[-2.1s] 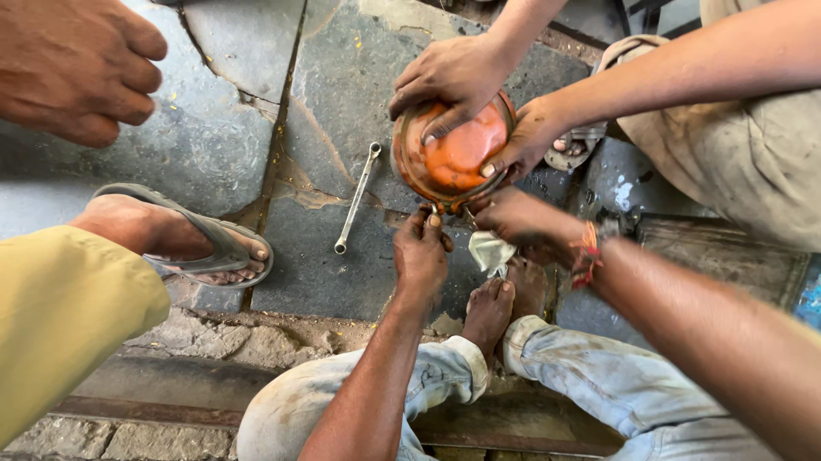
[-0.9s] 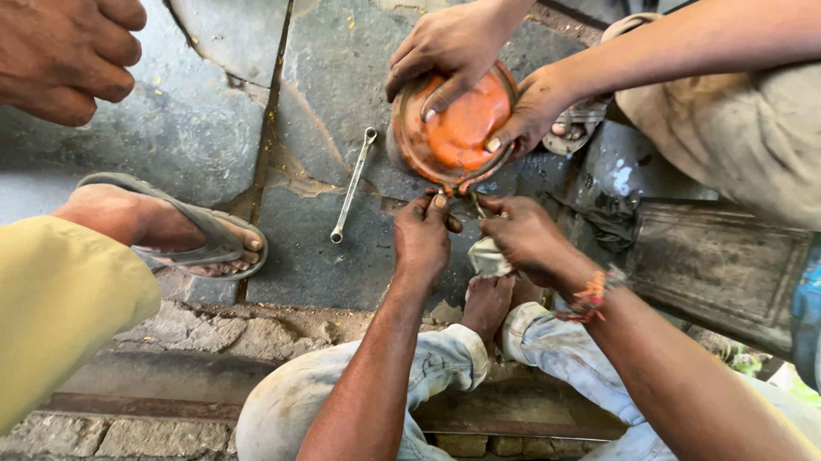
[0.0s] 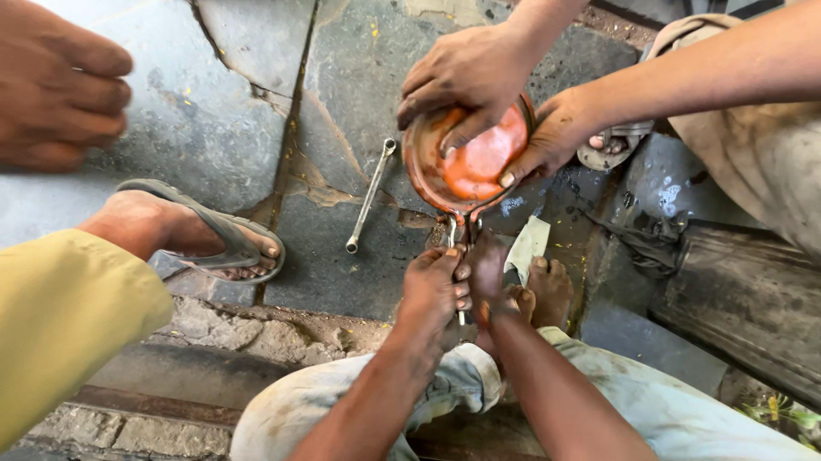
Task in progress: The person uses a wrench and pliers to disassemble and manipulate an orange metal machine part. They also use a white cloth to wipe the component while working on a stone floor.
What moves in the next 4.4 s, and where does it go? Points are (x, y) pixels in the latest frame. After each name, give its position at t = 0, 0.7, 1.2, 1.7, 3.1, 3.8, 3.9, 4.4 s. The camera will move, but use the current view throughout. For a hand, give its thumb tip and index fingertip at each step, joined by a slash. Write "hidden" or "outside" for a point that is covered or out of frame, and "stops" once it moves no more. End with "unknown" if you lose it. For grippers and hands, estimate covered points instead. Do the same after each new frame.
orange round metal machine part: (467, 151) (467, 151) (467, 151) (441, 177) (459, 127) (546, 186) (549, 172) (508, 136)
silver open-ended wrench: (455, 262) (436, 255) (425, 240) (388, 208) (462, 402) (452, 119) (463, 124) (519, 20)
slim silver wrench: (477, 228) (469, 222) (459, 223) (496, 220) hidden (558, 202) (560, 181) hidden
crumpled white cloth: hidden hidden hidden (485, 295) (468, 169) (569, 252) (571, 231) (555, 88)
left hand: (453, 246)/(457, 254) (446, 241)/(450, 247) (409, 244)/(408, 241) (390, 220)/(408, 211) (473, 390)/(488, 347) (480, 134)/(465, 157) (494, 122)/(481, 136) (530, 39)/(501, 73)
right hand: (465, 237)/(469, 232) (465, 225)/(461, 215) (455, 223)/(452, 215) (478, 231)/(473, 232) (460, 114)/(485, 135) (546, 245)/(555, 223) (546, 221)/(555, 206) (605, 34)/(592, 49)

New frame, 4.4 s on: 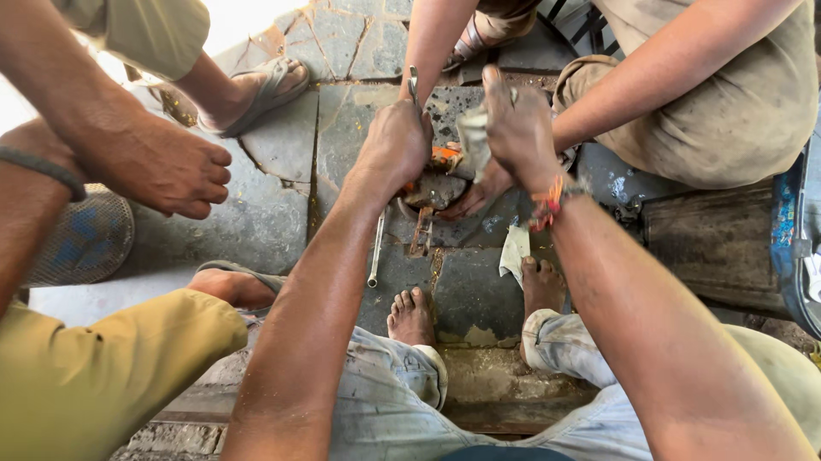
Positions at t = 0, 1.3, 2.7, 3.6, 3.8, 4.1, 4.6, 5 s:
orange round metal machine part: (436, 179) (433, 171) (435, 165) (445, 163) (446, 163) (444, 165) stops
silver open-ended wrench: (414, 102) hidden hidden hidden hidden hidden (414, 126) hidden
slim silver wrench: hidden hidden hidden hidden hidden hidden (444, 169) (464, 150)
crumpled white cloth: (472, 134) (457, 99) (468, 112) (498, 104) (491, 107) (479, 109) (419, 229) (497, 112)
left hand: (424, 113)/(416, 138) (412, 22)/(422, 70) (408, 44)/(429, 65) (418, 67)/(434, 85) (418, 73)/(434, 93) (416, 57)/(432, 71) (410, 37)/(420, 43) (403, 96)/(418, 109)
right hand: (492, 90)/(492, 100) (429, 103)/(435, 131) (474, 54)/(472, 89) (519, 28)/(508, 66) (508, 29)/(499, 68) (500, 38)/(489, 76) (394, 212)/(426, 214) (525, 35)/(508, 83)

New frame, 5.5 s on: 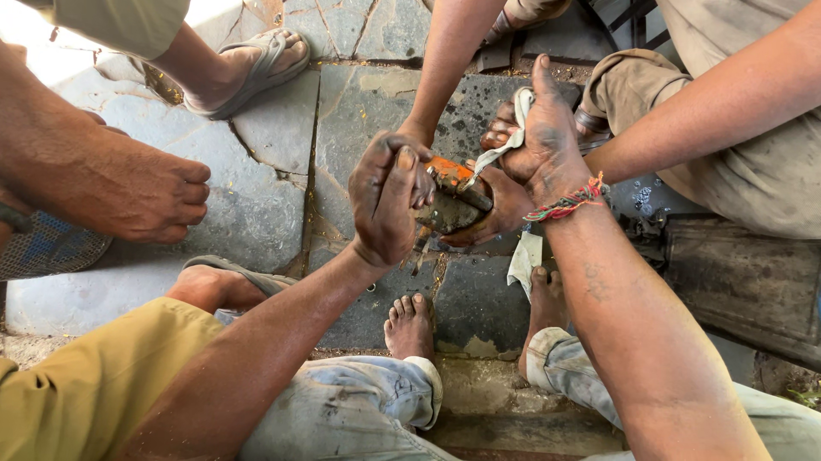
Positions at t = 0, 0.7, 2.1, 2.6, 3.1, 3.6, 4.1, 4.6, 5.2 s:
silver open-ended wrench: hidden hidden hidden (431, 179) hidden hidden hidden hidden (428, 159)
slim silver wrench: (472, 178) (468, 180) (466, 185) (456, 211) (470, 182) (467, 186) (455, 221) (464, 183) (463, 210)
crumpled white cloth: (513, 133) (503, 135) (501, 144) (512, 140) (521, 136) (506, 145) (508, 141) (509, 137) (454, 272)
left hand: (401, 151)/(424, 156) (401, 154)/(423, 151) (395, 125)/(412, 126) (440, 71)/(458, 69) (379, 158)/(402, 156) (409, 117)/(423, 118) (476, 62)/(480, 78) (391, 144)/(409, 137) (433, 63)/(447, 63)
right hand: (550, 58)/(525, 105) (541, 60)/(515, 112) (529, 68)/(514, 113) (406, 208)/(432, 208) (559, 65)/(534, 107) (522, 87)/(509, 127) (399, 273)/(422, 253) (526, 66)/(516, 111) (400, 247)/(429, 238)

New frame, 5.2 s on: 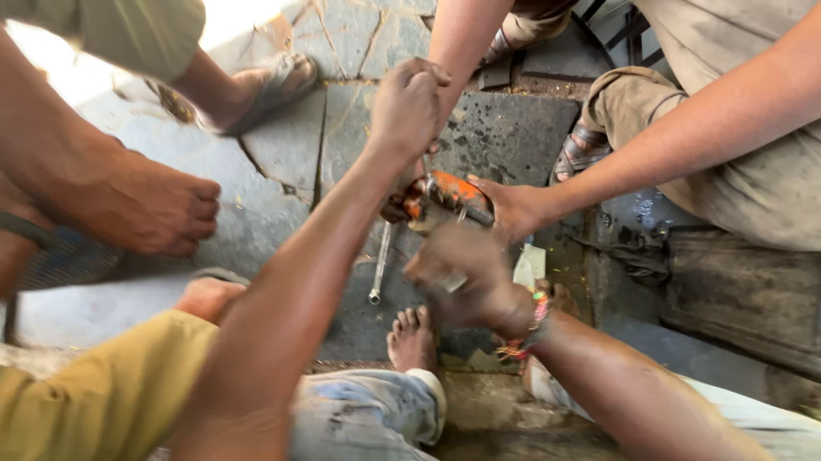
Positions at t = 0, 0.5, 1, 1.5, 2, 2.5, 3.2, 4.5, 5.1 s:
silver open-ended wrench: (426, 166) hidden hidden hidden hidden (422, 193) (440, 177) (436, 164) hidden
slim silver wrench: (460, 218) (465, 190) (457, 193) (444, 220) (461, 209) (477, 198) (461, 224) (450, 227) (471, 196)
crumpled white cloth: (452, 279) (509, 144) (494, 149) (508, 158) (526, 170) (517, 153) hidden hidden (514, 156)
left hand: (430, 73)/(444, 73) (394, 154)/(413, 148) (385, 185)/(407, 184) (462, 99)/(468, 94) (413, 107)/(421, 131) (383, 156)/(406, 187) (475, 48)/(475, 80) (480, 69)/(476, 87) (399, 159)/(419, 165)
right hand: (399, 254)/(427, 245) (526, 79)/(517, 120) (520, 82)/(505, 124) (385, 260)/(403, 264) (531, 128)/(524, 158) (529, 87)/(529, 127) (389, 277)/(409, 278) (388, 289)/(404, 291) (523, 94)/(522, 134)

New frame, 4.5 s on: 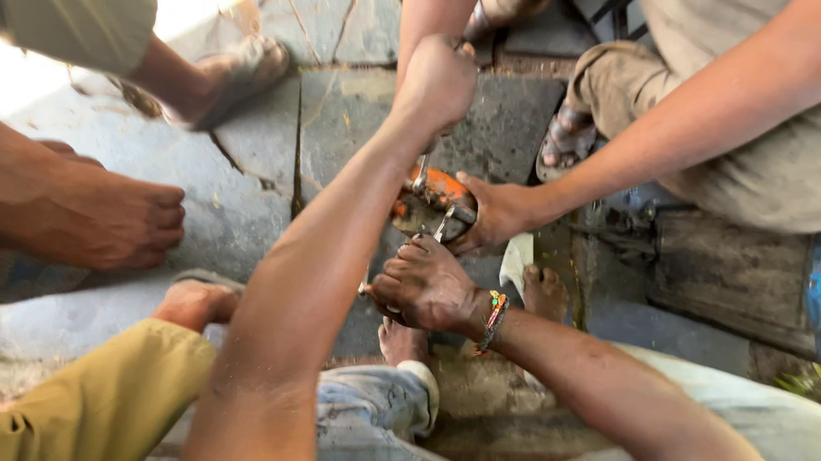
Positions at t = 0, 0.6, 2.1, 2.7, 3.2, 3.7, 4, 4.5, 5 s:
orange round metal machine part: (436, 205) (436, 206) (437, 214) (455, 216) (445, 214) (441, 211) (448, 213) (443, 216) (443, 205)
silver open-ended wrench: (426, 160) hidden (410, 204) hidden hidden hidden (406, 171) (393, 234) (403, 179)
slim silver wrench: (443, 227) (463, 193) (462, 201) hidden hidden (470, 197) (470, 199) (463, 211) (461, 208)
crumpled white cloth: hidden (505, 151) (503, 154) (516, 161) (531, 168) (516, 157) (511, 156) (498, 175) (471, 277)
left hand: (467, 59)/(464, 77) (383, 161)/(405, 166) (369, 206)/(390, 204) (500, 69)/(490, 70) (424, 158)/(416, 179) (414, 173)/(418, 194) (430, 162)/(429, 186) (426, 202)/(419, 219) (411, 177)/(419, 153)
right hand: (382, 293)/(399, 295) (512, 84)/(513, 127) (509, 91)/(508, 127) (398, 314)/(392, 305) (547, 100)/(537, 137) (535, 84)/(527, 128) (528, 92)/(517, 132) (509, 103)/(500, 143) (431, 242)/(445, 247)

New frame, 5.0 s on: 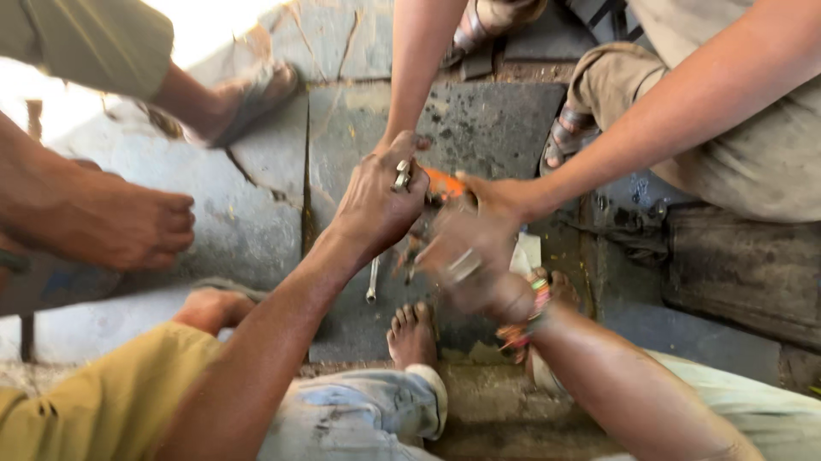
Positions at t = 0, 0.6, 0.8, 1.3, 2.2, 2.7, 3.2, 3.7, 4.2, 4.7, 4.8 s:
orange round metal machine part: (440, 199) (435, 208) (442, 206) (441, 217) (439, 206) (447, 211) (441, 213) (445, 206) (451, 207) (449, 211) (449, 199)
silver open-ended wrench: (403, 177) (383, 214) (400, 207) (417, 145) (387, 222) (426, 138) (421, 147) (399, 183) (410, 182) (414, 179) (428, 149)
slim silver wrench: (459, 202) (457, 199) (458, 197) (441, 234) (459, 200) (435, 254) (471, 207) (505, 163) (491, 182) (465, 217) (472, 210)
crumpled white cloth: (462, 266) (493, 159) (498, 159) (500, 159) (503, 158) (407, 350) (485, 287) stops
left hand: (410, 174)/(417, 150) (398, 188)/(392, 143) (412, 181)/(412, 138) (434, 160)/(417, 137) (404, 186)/(410, 162) (431, 160)/(434, 153) (427, 161)/(432, 158) (414, 176)/(426, 154) (423, 177)/(430, 151) (423, 175)/(435, 156) (432, 157)/(437, 152)
right hand: (425, 234)/(440, 239) (508, 94)/(501, 128) (511, 101)/(505, 134) (377, 300)/(392, 297) (515, 108)/(509, 139) (387, 343)/(390, 317) (485, 321)/(498, 292) (564, 71)/(524, 133) (529, 93)/(519, 140) (505, 155)/(497, 199) (445, 223)/(458, 241)

